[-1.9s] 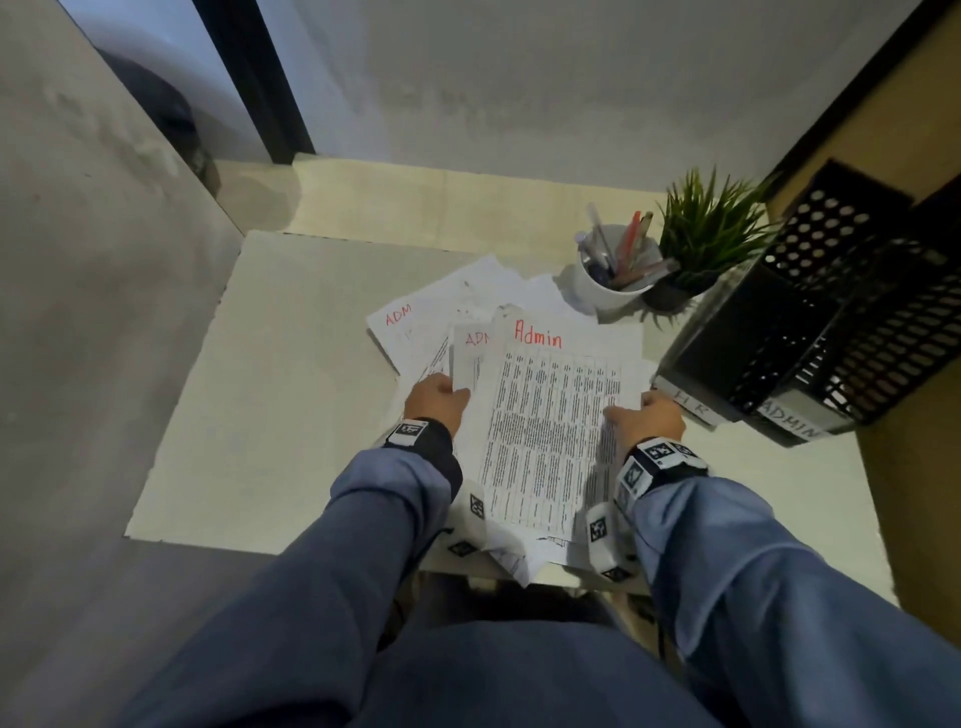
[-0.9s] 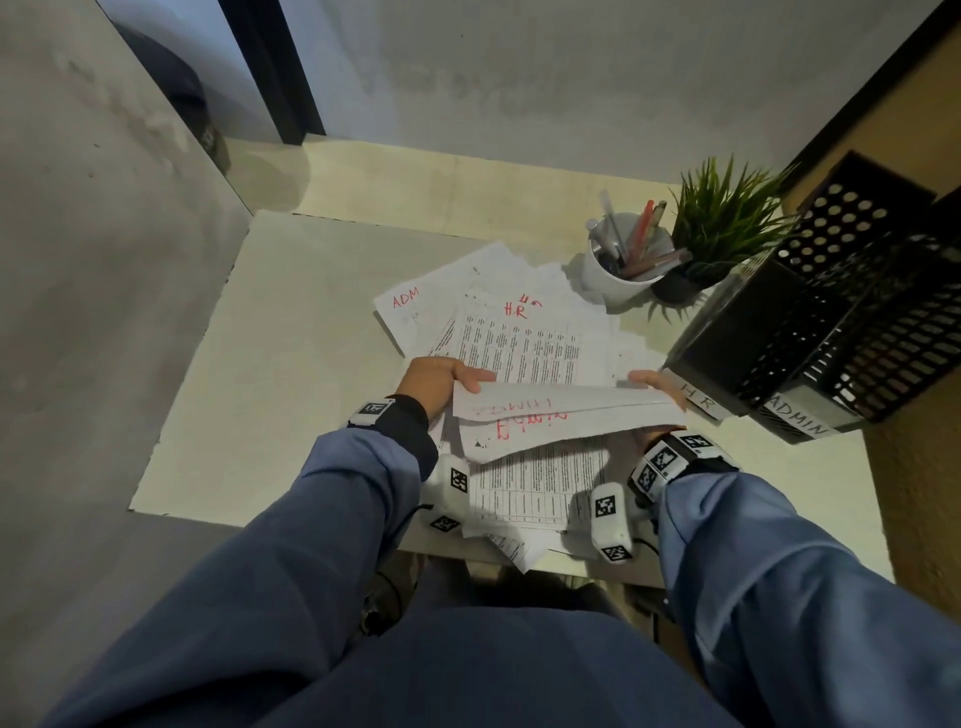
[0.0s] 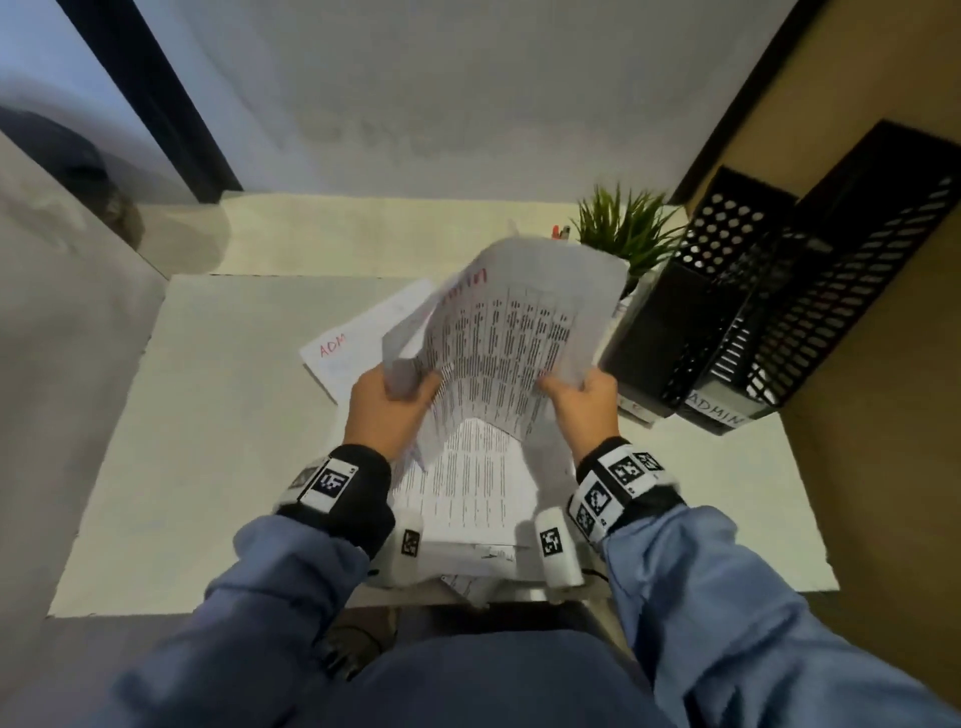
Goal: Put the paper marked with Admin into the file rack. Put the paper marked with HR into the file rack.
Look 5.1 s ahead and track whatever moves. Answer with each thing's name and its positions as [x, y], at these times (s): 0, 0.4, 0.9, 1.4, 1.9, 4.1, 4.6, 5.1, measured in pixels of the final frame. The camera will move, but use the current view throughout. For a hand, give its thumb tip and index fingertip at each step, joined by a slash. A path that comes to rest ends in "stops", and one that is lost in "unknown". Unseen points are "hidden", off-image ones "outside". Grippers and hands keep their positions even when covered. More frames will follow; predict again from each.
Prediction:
papers marked Admin in red: [503, 353] [805, 230] [944, 229] [837, 293] [795, 330] stops
papers marked HR in red: [473, 480] [473, 480] [473, 480] [473, 480] [486, 440] [481, 451] [475, 428] [478, 425]
left hand: [439, 371]/[436, 366] [706, 238]/[713, 274] [806, 288]/[831, 244] [788, 364]/[761, 327] [469, 390]/[456, 372] [383, 414]/[352, 414] [366, 417]/[381, 408] [385, 415]/[403, 412]
right hand: [540, 379]/[535, 368] [867, 328]/[929, 312] [807, 371]/[799, 380] [801, 376]/[801, 377] [832, 316]/[879, 229] [517, 427]/[534, 418] [525, 424]/[550, 414] [534, 414]/[539, 404]

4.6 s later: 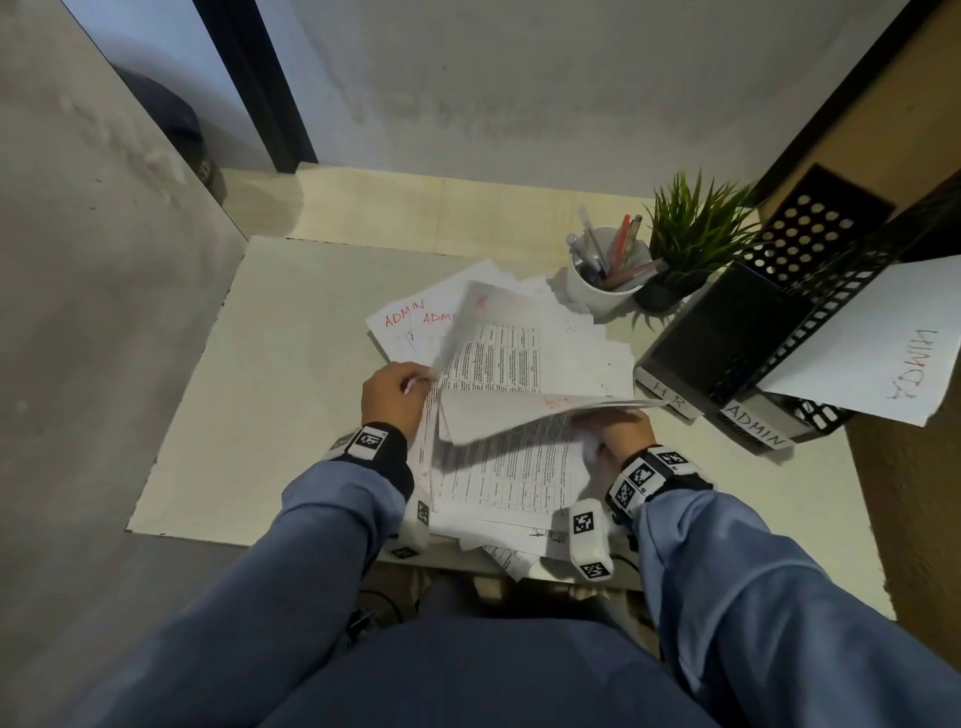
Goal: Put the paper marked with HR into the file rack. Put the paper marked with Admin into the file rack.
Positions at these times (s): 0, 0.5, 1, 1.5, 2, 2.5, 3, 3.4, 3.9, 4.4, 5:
papers marked HR in red: [526, 408] [530, 405] [558, 273] [552, 337] [734, 242] [756, 292] [738, 306] stops
papers marked ADMIN and IT: [417, 330] [417, 330] [417, 330] [417, 330] [417, 330] [417, 330] [417, 330] [486, 398] [478, 389] [519, 429] [512, 400]
left hand: [422, 386]/[436, 378] [442, 384]/[459, 384] [480, 305]/[477, 292] [489, 375]/[485, 366] [676, 214]/[677, 233] [742, 262]/[737, 259] [622, 251]/[614, 247] [441, 404]/[406, 399] [406, 399]/[431, 390] [433, 368]/[418, 370] [395, 374]/[422, 366]
right hand: [575, 411]/[602, 402] [587, 400]/[591, 392] [598, 300]/[626, 281] [580, 375]/[588, 365] [701, 372]/[685, 357] [701, 406]/[692, 384] [662, 394]/[650, 385] [579, 414]/[594, 410] [561, 432]/[561, 428] [582, 428]/[577, 412] [589, 424]/[583, 408]

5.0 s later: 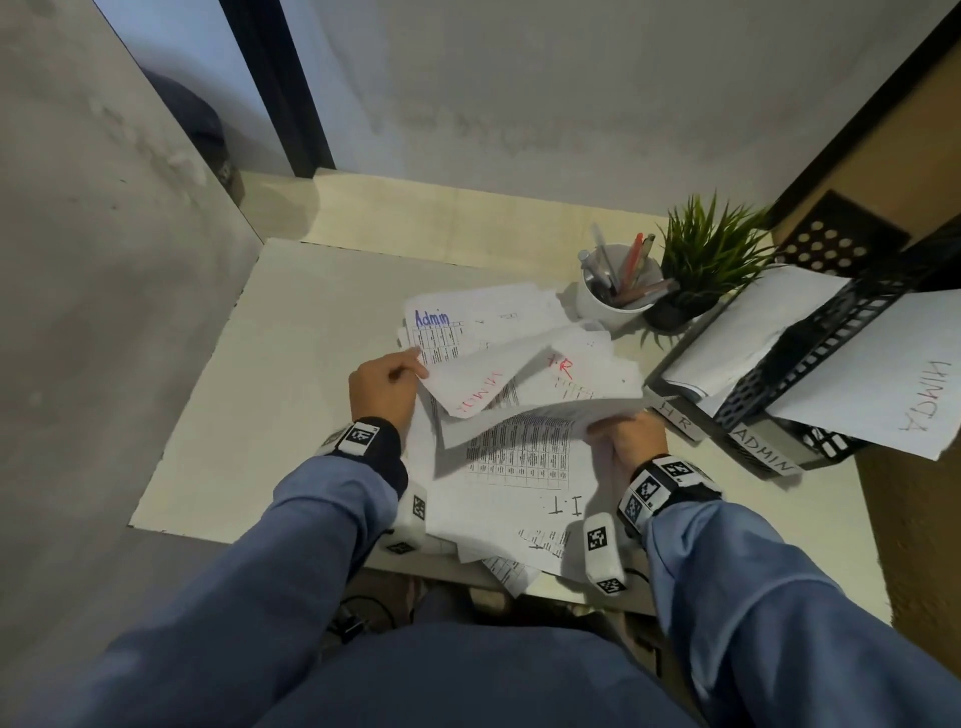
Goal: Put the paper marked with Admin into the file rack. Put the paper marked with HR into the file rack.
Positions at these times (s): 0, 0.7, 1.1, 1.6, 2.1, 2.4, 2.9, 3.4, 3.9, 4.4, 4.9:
papers marked Admin in red: [883, 375] [883, 375] [883, 375] [883, 375] [883, 375] [898, 403] hidden hidden hidden hidden hidden
papers marked ADMIN and IT: [518, 413] [535, 456] [553, 372] [583, 358] outside outside [902, 337] [924, 360] stops
papers marked H.R in red: [578, 383] [578, 383] [578, 383] [578, 383] [578, 383] [578, 383] [578, 383] [545, 458] [536, 459] [536, 428] [542, 455]
left hand: [402, 382]/[430, 375] [446, 397]/[442, 389] [501, 360]/[492, 352] [531, 360]/[524, 354] [875, 277]/[906, 302] [960, 336]/outside [879, 431]/[881, 364] [510, 398]/[481, 369] [480, 425]/[468, 416] [465, 403]/[459, 395] [471, 426]/[475, 422]
right hand: [594, 440]/[589, 424] [605, 430]/[603, 422] [614, 410]/[611, 382] [608, 404]/[621, 384] outside outside/[951, 391] outside [851, 329]/[838, 306] [594, 441]/[618, 444] [609, 427]/[646, 402] [609, 417]/[599, 401]

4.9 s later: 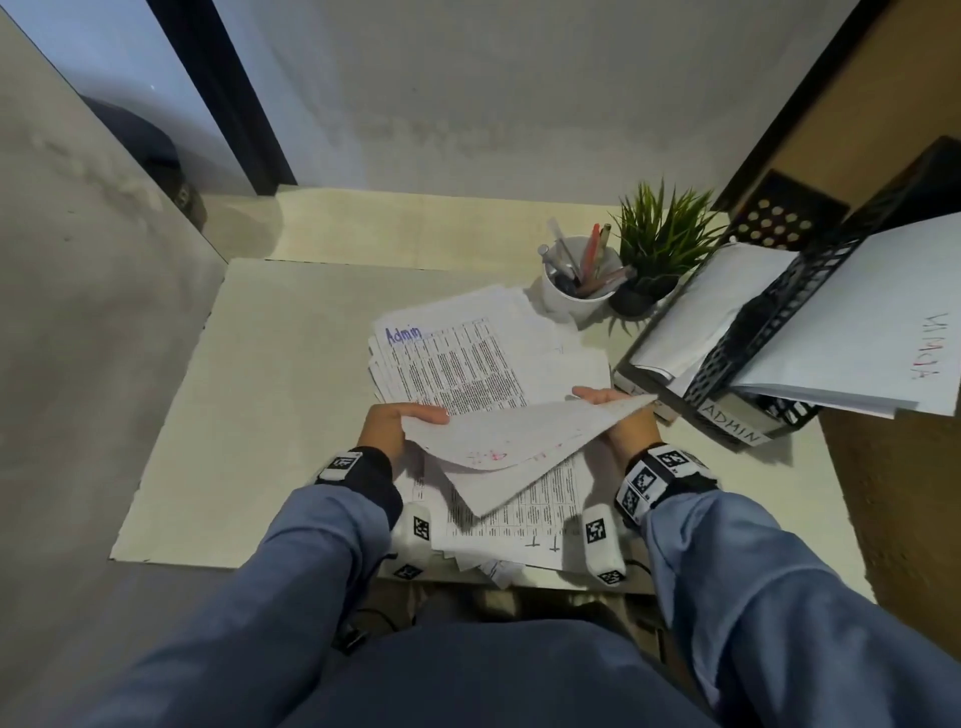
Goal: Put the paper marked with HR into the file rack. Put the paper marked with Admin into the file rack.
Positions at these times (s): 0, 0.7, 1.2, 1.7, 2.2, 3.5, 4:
papers marked HR in red: [706, 312] [706, 312] [706, 312] [754, 281] [790, 236] [714, 304] [714, 304]
papers marked H.R in red: [518, 447] [514, 328] [620, 252] [750, 241] [884, 163] hidden hidden
papers marked Admin in blue: [466, 383] [466, 383] [466, 383] [466, 383] [466, 383] [472, 433] [488, 427]
left hand: [445, 425]/[449, 422] [459, 337]/[451, 321] [534, 249]/[543, 253] [695, 192]/[692, 203] [760, 206]/[750, 218] [416, 412]/[390, 411] [405, 414]/[428, 411]
right hand: [580, 404]/[570, 390] [571, 332]/[570, 330] [688, 306]/[716, 295] [727, 320]/[732, 318] [795, 246]/[798, 201] [548, 428]/[563, 419] [545, 429]/[558, 406]

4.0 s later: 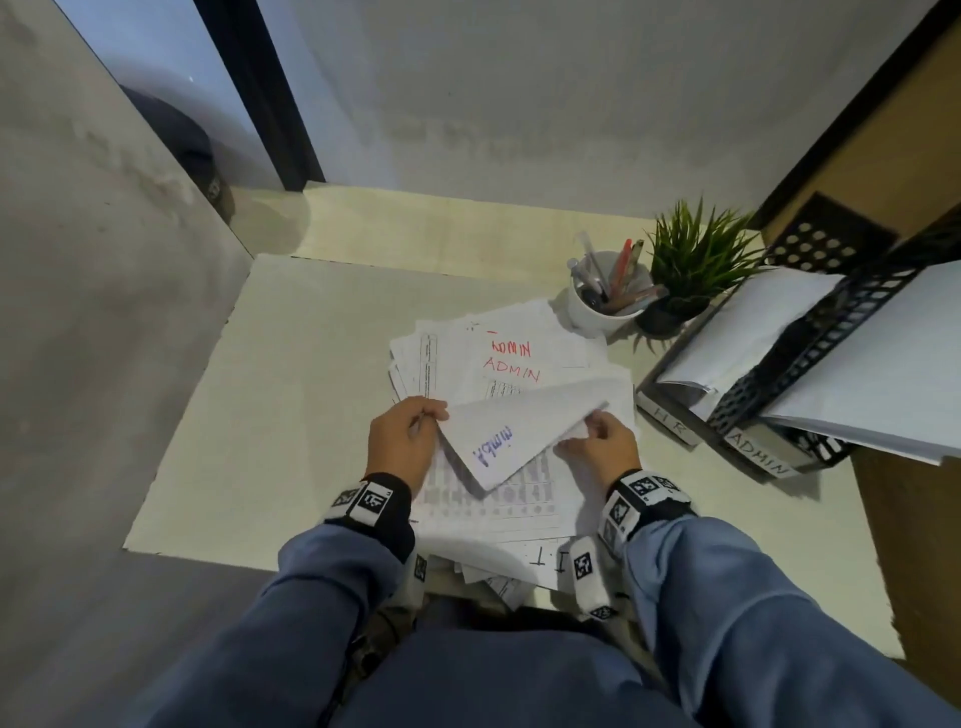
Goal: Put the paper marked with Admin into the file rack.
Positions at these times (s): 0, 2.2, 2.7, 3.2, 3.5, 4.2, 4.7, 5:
papers marked Admin in blue: [508, 443] [541, 437] [566, 319] [557, 362] [726, 288] outside [947, 339] [905, 365]
left hand: [424, 424]/[448, 422] [445, 434]/[463, 423] [493, 349]/[484, 329] [521, 373]/[512, 366] [635, 305]/[624, 343] [910, 372]/outside [860, 424]/[857, 381] [669, 384]/[681, 360]

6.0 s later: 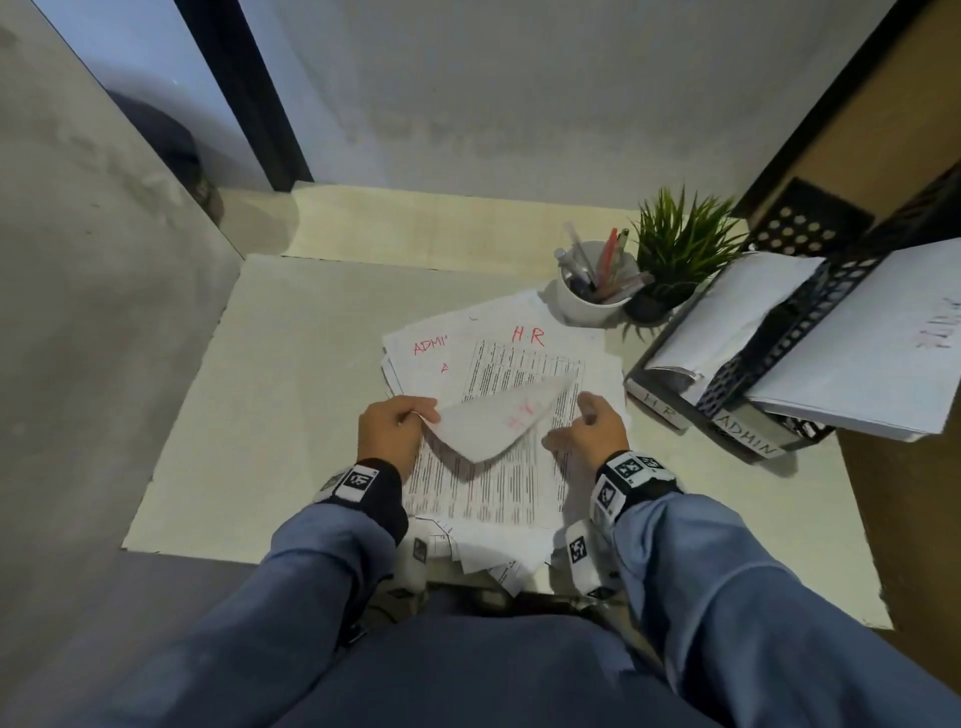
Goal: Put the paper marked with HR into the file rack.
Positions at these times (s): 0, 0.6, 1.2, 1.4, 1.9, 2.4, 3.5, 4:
papers marked HR in red: [728, 315] [728, 315] [728, 315] [728, 315] [728, 315] [728, 315] [751, 308] [765, 283]
papers with large red H.R: [493, 432] [520, 465] [529, 445] [533, 431] [546, 442] [543, 323] [763, 244] [743, 302]
sheet marked ADMIN in red: hidden hidden hidden [432, 360] [452, 373] [493, 448] stops
left hand: [409, 429]/[439, 421] [456, 411]/[432, 394] [469, 412]/[473, 387] [463, 391]/[445, 373] [411, 378]/[390, 332] [481, 319]/[473, 297] [714, 212]/[710, 221] [740, 283]/[716, 301]
right hand: [562, 438]/[580, 404] [601, 449]/[592, 436] [601, 422]/[605, 409] [608, 420]/[618, 400] [614, 427]/[616, 423] [604, 321]/[618, 292] [751, 327]/[746, 331] [735, 328]/[750, 275]

